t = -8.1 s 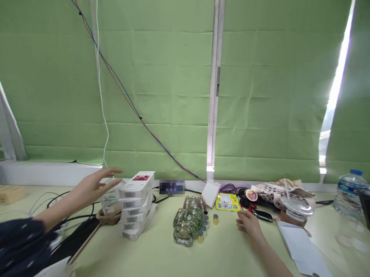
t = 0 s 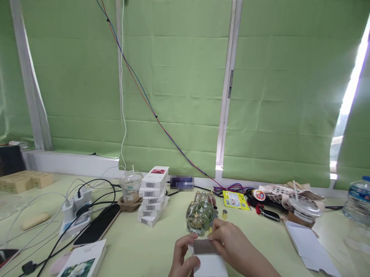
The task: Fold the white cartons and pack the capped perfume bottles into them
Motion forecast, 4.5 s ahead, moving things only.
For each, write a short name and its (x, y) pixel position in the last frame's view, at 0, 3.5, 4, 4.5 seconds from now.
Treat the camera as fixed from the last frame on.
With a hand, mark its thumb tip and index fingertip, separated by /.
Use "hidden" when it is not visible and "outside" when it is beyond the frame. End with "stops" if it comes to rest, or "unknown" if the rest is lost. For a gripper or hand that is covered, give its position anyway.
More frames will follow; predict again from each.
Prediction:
white carton with light green jasmine picture: (209, 263) (126, 257) stops
long white cardboard insert with flaps: (310, 248) hidden (290, 242) (290, 249)

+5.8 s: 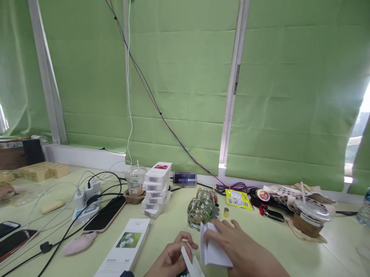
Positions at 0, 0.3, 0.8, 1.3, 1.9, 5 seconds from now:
long white cardboard insert with flaps: (215, 246) (210, 263) (205, 266) (206, 273) (203, 231) (203, 239)
left hand: (189, 259)/(190, 266) (189, 262)/(191, 267) (193, 272)/(196, 271) (191, 275)/(195, 275) (186, 248)/(188, 254) unknown
right hand: (228, 271)/(207, 243) (207, 268)/(201, 265) outside outside/(196, 271) (216, 218)/(215, 200) (219, 217)/(222, 221)

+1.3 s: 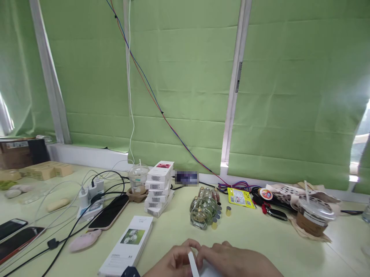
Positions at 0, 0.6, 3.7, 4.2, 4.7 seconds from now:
white carton with dark green gardenia picture: (193, 268) (193, 261) hidden (190, 266) (188, 262)
long white cardboard insert with flaps: (209, 270) (205, 229) (206, 237) stops
left hand: (195, 272)/(198, 273) (189, 245)/(191, 252) unknown
right hand: outside/(199, 269) (218, 217)/(217, 199) (222, 216)/(225, 220) (222, 215)/(224, 219) (220, 214)/(221, 204)

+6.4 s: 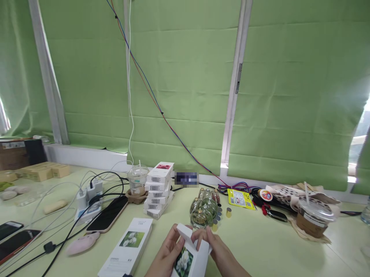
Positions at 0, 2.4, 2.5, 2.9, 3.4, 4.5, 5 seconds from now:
white carton with dark green gardenia picture: (190, 255) hidden hidden hidden (130, 224) stops

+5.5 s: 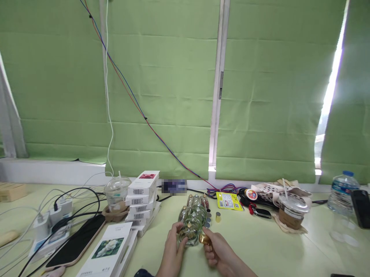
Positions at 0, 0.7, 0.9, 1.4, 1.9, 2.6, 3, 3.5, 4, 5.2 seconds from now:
gold bottle cap: (204, 239) (186, 236) (176, 225) (169, 231) (175, 237) (185, 247) hidden hidden hidden (183, 243)
clear glass perfume bottle: (189, 234) (189, 234) (189, 234) (189, 234) (190, 234) (194, 250) stops
left hand: (185, 235)/(183, 226) (187, 240)/(187, 234) (177, 229)/(177, 222) (174, 226)/(175, 227) (188, 237)/(186, 228) (197, 250)/(197, 241) (195, 252)/(200, 234) (197, 252)/(201, 236) (195, 254)/(200, 238) (190, 253)/(186, 223)
right hand: (203, 227)/(205, 242) (197, 230)/(198, 244) (202, 235)/(204, 236) (199, 230)/(205, 236) (199, 229)/(201, 227) (196, 235)/(193, 236) (195, 237)/(197, 227) (196, 238)/(197, 230) (197, 239)/(195, 237) (198, 245)/(194, 234)

